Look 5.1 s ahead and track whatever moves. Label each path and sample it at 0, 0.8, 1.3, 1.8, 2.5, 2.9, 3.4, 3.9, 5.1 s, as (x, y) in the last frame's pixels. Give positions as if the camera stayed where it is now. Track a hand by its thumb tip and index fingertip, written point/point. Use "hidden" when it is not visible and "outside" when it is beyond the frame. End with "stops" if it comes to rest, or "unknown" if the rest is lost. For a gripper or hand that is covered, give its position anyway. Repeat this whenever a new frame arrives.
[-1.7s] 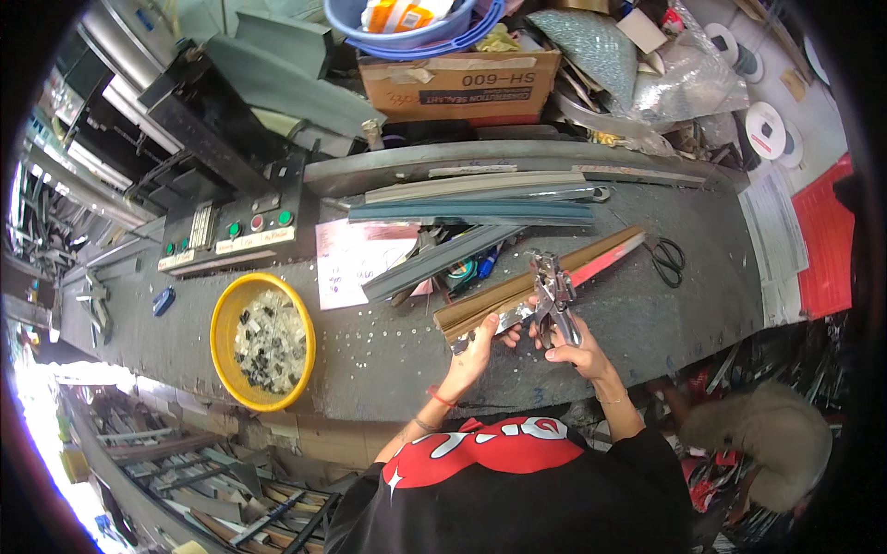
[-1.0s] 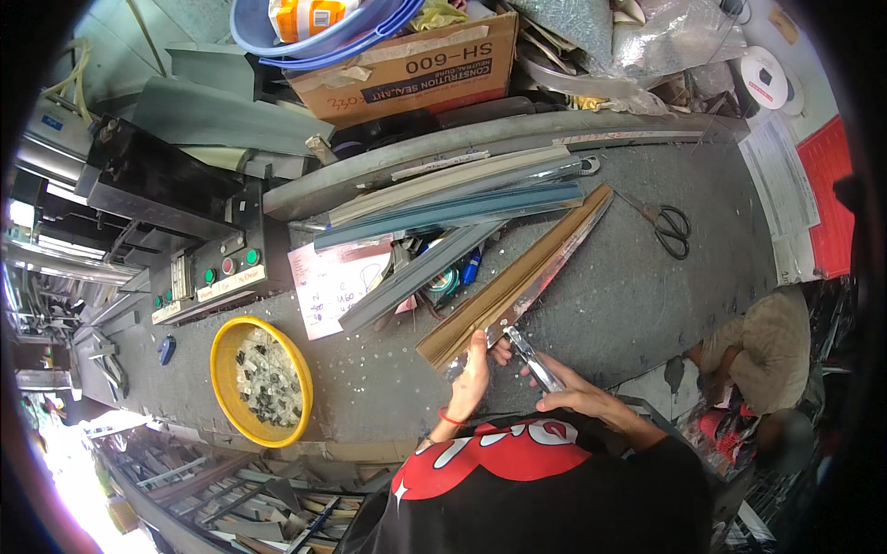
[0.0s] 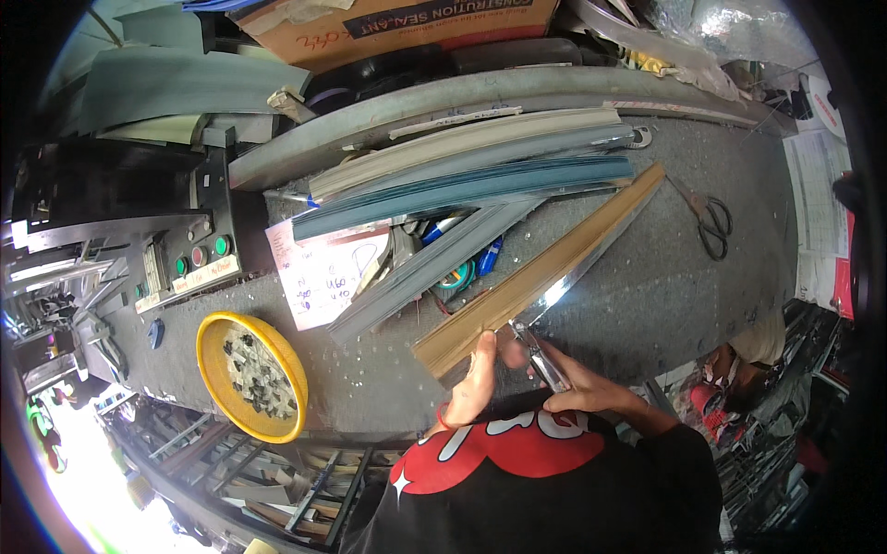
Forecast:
silver metal punch pliers: (541, 359) (547, 346) (533, 354) (544, 377) (583, 413) (635, 325) (660, 350) (293, 354) (189, 328)
long brown pleated strip with silver edge: (543, 274) (539, 278) (510, 291) (493, 336) (493, 369) (477, 346) (467, 284) (469, 297) (469, 297)
left hand: (483, 332)/(515, 342) (494, 339)/(517, 335) (483, 368)/(483, 349) (493, 394)/(484, 374) (504, 413)/(509, 391) (518, 388)/(494, 383) (441, 327)/(431, 315) (356, 418)/(353, 411) (256, 386)/(265, 381)
right hand: (548, 408)/(523, 345) (553, 389)/(540, 349) (560, 389)/(529, 350) (570, 382)/(538, 365) (607, 423)/(583, 416) (646, 351)/(629, 326) (665, 367)/(640, 352) (312, 344)/(312, 336) (284, 346)/(293, 338)

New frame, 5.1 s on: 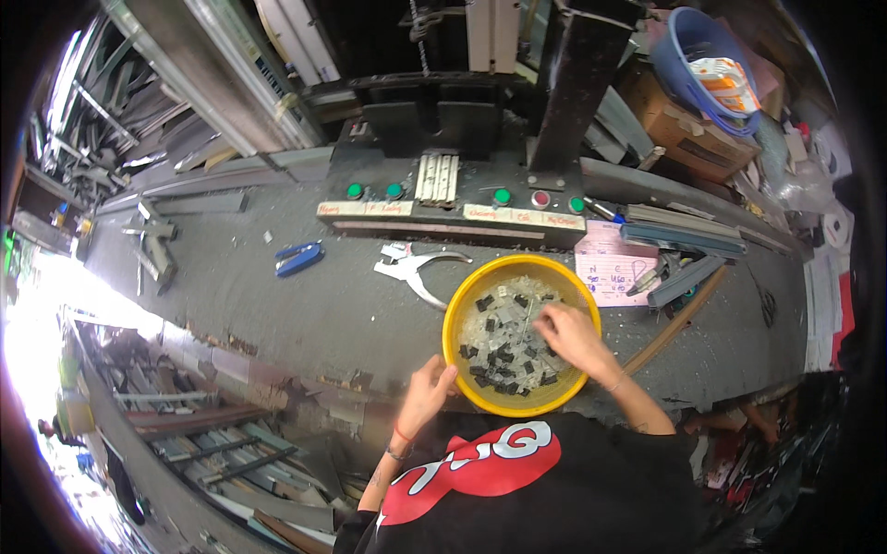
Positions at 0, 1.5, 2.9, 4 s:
long brown pleated strip with silver edge: (676, 323) (676, 323) (688, 322) (709, 320)
left hand: (456, 366)/(455, 366) (639, 364)/(635, 337) (642, 366)/(634, 343) (710, 333)/(712, 315)
right hand: (539, 324)/(545, 320) (727, 369)/(719, 366) (709, 330)/(710, 325) (786, 278)/(780, 277)

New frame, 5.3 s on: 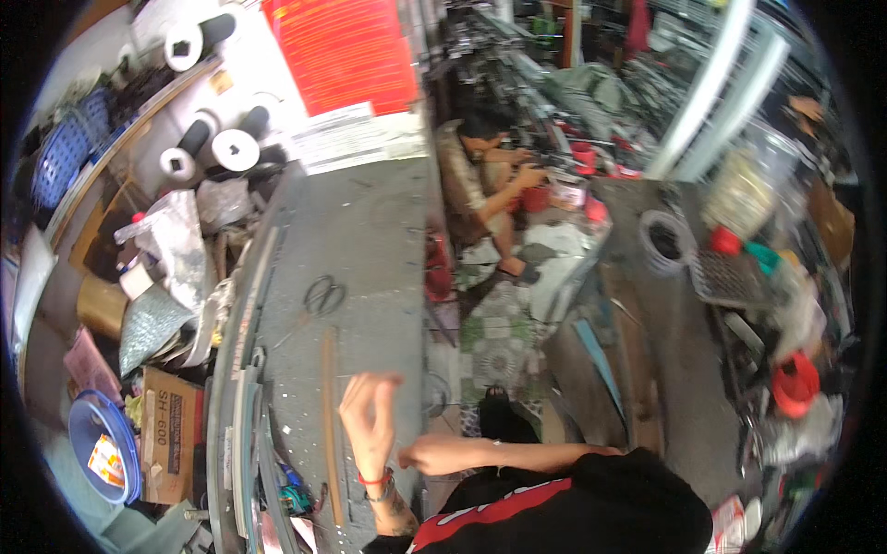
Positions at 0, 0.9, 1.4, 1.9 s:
left hand: (381, 384)/(391, 382) outside outside (412, 500)/(403, 481)
right hand: (420, 459)/(411, 459) outside outside (455, 456)/(451, 440)

